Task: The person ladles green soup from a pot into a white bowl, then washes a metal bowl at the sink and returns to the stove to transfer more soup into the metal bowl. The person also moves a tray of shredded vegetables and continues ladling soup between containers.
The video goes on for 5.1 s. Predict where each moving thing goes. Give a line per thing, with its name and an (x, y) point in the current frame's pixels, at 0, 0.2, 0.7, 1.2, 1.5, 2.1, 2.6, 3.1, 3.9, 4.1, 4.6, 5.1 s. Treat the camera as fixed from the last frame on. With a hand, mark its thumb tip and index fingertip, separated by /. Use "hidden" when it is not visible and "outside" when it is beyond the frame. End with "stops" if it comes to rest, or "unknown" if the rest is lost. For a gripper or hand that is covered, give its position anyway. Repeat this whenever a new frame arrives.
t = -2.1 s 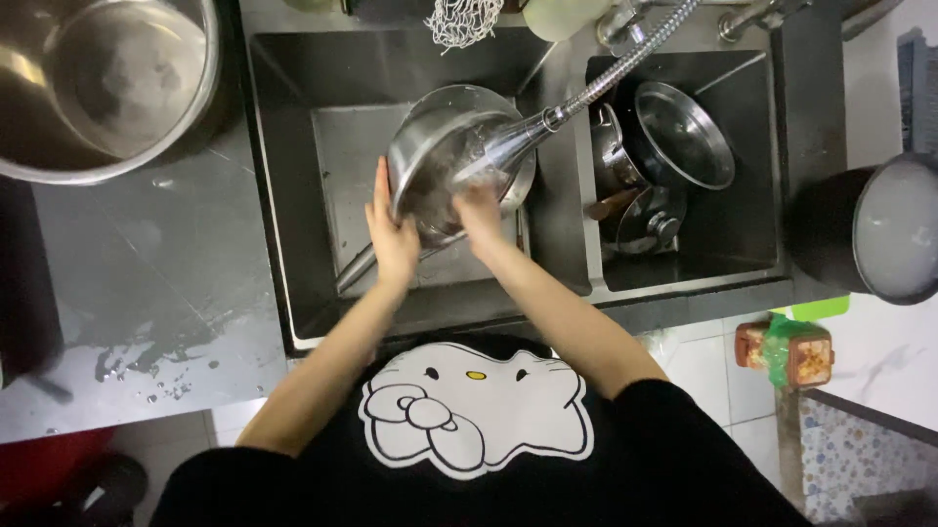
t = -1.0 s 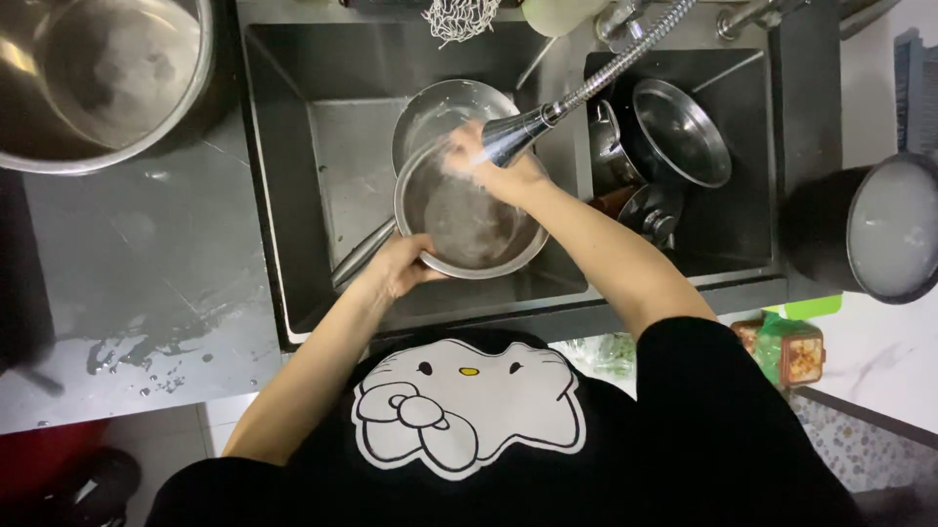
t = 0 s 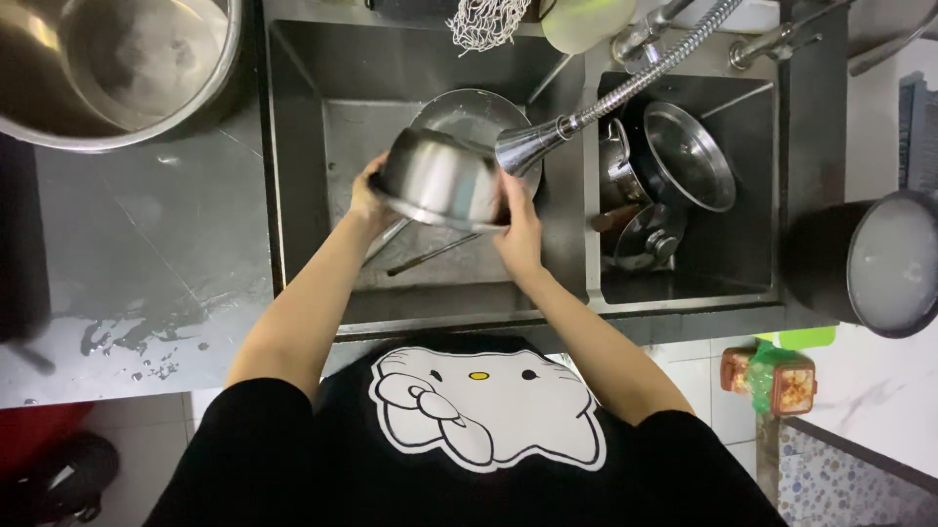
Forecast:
steel mixing bowl: (440, 180) (476, 181) (449, 182) (456, 190) (463, 185) (437, 183) (410, 170) (398, 162) (736, 189) (721, 149) (773, 158) (842, 132)
left hand: (380, 164)/(395, 148) (416, 188)/(415, 155) (391, 197)/(385, 148) (414, 235)/(415, 235) (427, 235)/(429, 237) (410, 227)/(415, 225) (360, 226)/(320, 167) (329, 221)/(261, 185) (691, 201)/(672, 202) (701, 177)/(686, 180) (714, 172)/(687, 182) (729, 138)/(714, 125)
right hand: (500, 223)/(503, 173) (532, 217)/(544, 167) (505, 203)/(523, 169) (486, 186)/(495, 166) (425, 213)/(420, 217) (467, 231)/(467, 226) (669, 60)/(666, 65) (716, 53)/(685, 48) (811, 34)/(804, 23) (802, 85)/(768, 82) (860, 163)/(857, 151) (930, 177)/outside

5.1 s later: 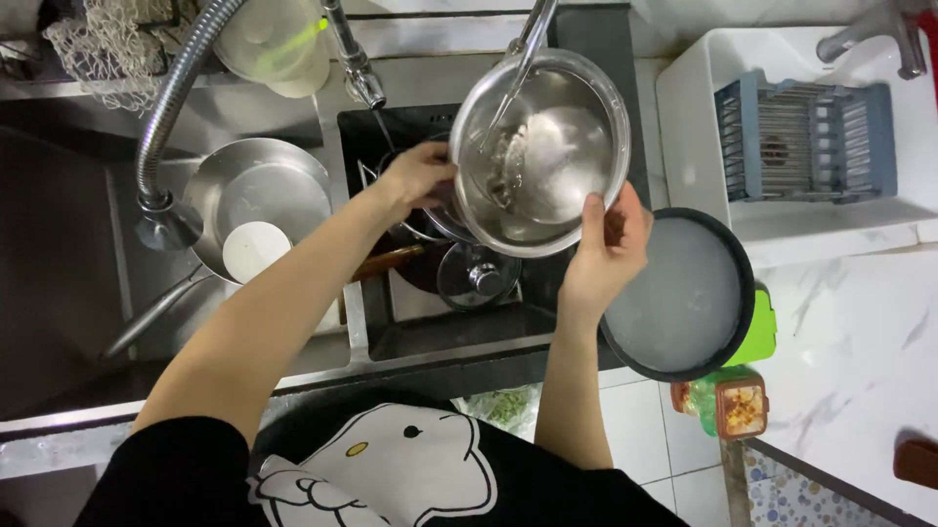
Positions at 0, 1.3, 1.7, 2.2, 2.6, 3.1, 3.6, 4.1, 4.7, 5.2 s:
steel mixing bowl: (539, 152) (449, 132) (417, 150) (394, 182) (400, 225) (266, 281) outside outside outside outside
left hand: (457, 167)/(455, 152) (358, 120)/(360, 156) (346, 136)/(340, 173) (336, 203)/(310, 217) (355, 285)/(326, 301) (231, 359)/(208, 371) outside outside outside outside
right hand: (593, 199)/(613, 178) (562, 134)/(551, 134) (565, 61)/(535, 75) (532, 130)/(519, 130) (434, 210)/(412, 212) (437, 232)/(419, 224) (231, 348)/(227, 315) outside outside outside

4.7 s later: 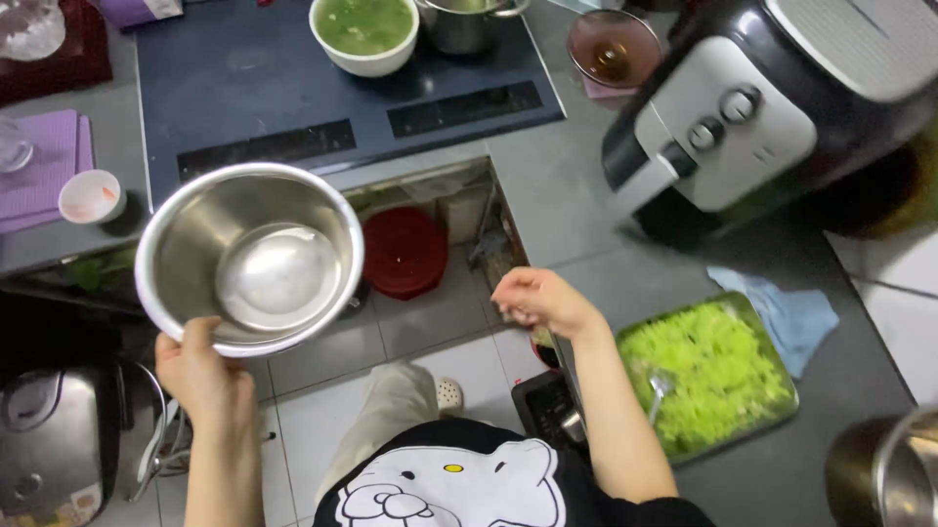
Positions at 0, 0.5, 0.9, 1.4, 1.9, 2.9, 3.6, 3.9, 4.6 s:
steel mixing bowl: (251, 259) (179, 99) (193, 72) (209, 48) (220, 37) (255, 43) (262, 35) (241, 32) (311, 14)
left hand: (212, 320)/(195, 320) (148, 144)/(134, 134) (161, 112)/(147, 111) (180, 85)/(164, 73) (149, 54)/(170, 65) (166, 76)/(197, 68) (170, 66)/(203, 61) (150, 58)/(181, 55) (202, 30)/(232, 21)
right hand: (496, 293)/(497, 297) (399, 12)/outside (420, 3)/outside outside outside outside outside outside (479, 47)/(477, 44)

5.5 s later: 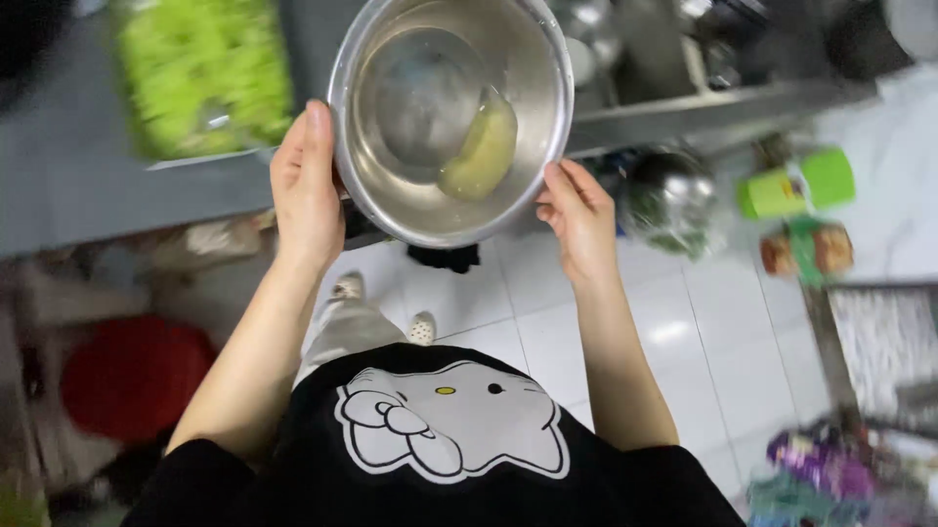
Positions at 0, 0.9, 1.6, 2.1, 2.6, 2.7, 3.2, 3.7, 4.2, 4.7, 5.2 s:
steel mixing bowl: (450, 117) (749, 28) outside outside (709, 15) (698, 13) (707, 15) (650, 34) (451, 190) (72, 521) outside
left hand: (311, 114)/(352, 130) (639, 37)/(647, 52) (653, 15)/(652, 19) outside (614, 94)/(628, 94) (616, 101)/(627, 97) (646, 109)/(650, 108) (590, 92)/(591, 103) (450, 272)/(438, 275) outside outside
right hand: (554, 171)/(547, 159) (817, 46)/(802, 65) outside (764, 15)/(744, 22) outside outside outside (700, 13)/(687, 12) (496, 105)/(473, 112) (238, 243)/(219, 247) outside

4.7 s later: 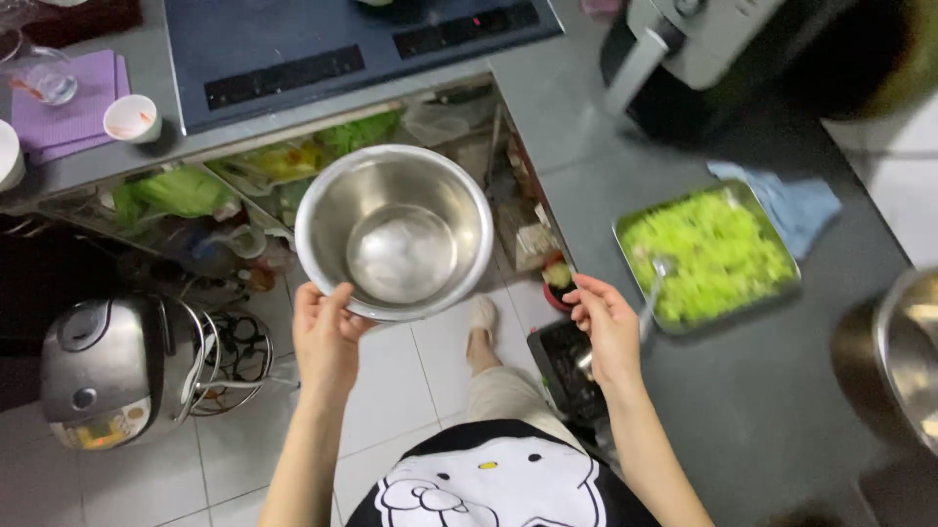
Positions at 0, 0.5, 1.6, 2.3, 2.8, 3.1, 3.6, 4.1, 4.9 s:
steel mixing bowl: (394, 231) outside outside outside stops
left hand: (342, 286)/(340, 282) (248, 78)/(239, 80) (235, 14)/(227, 17) (185, 2)/(195, 18) outside outside outside outside outside
right hand: (585, 293)/(576, 278) outside outside outside outside outside outside outside outside

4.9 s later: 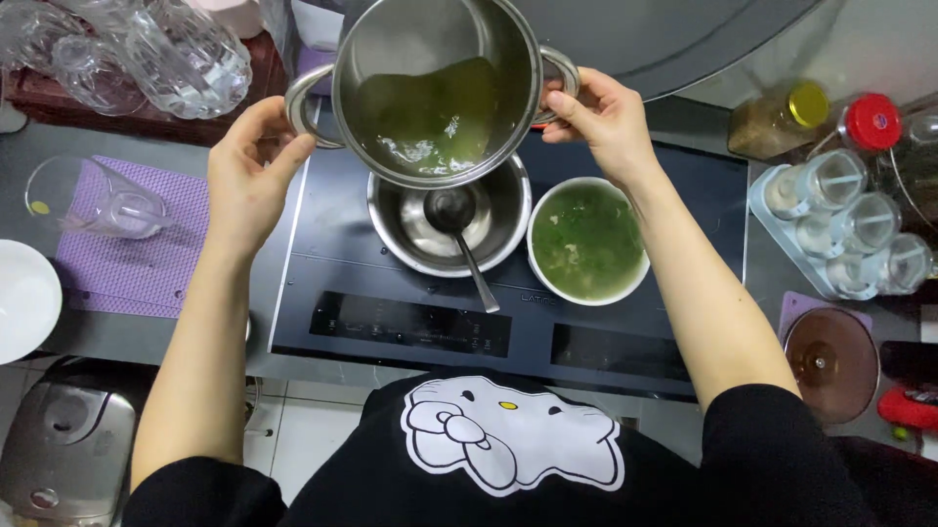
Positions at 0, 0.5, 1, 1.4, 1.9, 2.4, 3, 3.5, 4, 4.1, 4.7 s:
two-handled steel pot: (435, 85) (428, 87) (415, 93) (405, 91) (400, 79) (396, 75) (407, 84) (616, 175) outside outside outside
left hand: (311, 142)/(300, 105) (305, 142)/(289, 108) (295, 142)/(276, 106) (284, 143)/(262, 107) (282, 148)/(263, 120) (278, 148)/(262, 129) (272, 137)/(254, 100) unknown
right hand: (555, 95)/(547, 79) (543, 104)/(536, 84) (530, 117)/(524, 95) (520, 126)/(513, 102) (512, 141)/(508, 113) (514, 150)/(509, 134) (525, 130)/(522, 104) (816, 210)/(796, 214) outside outside outside

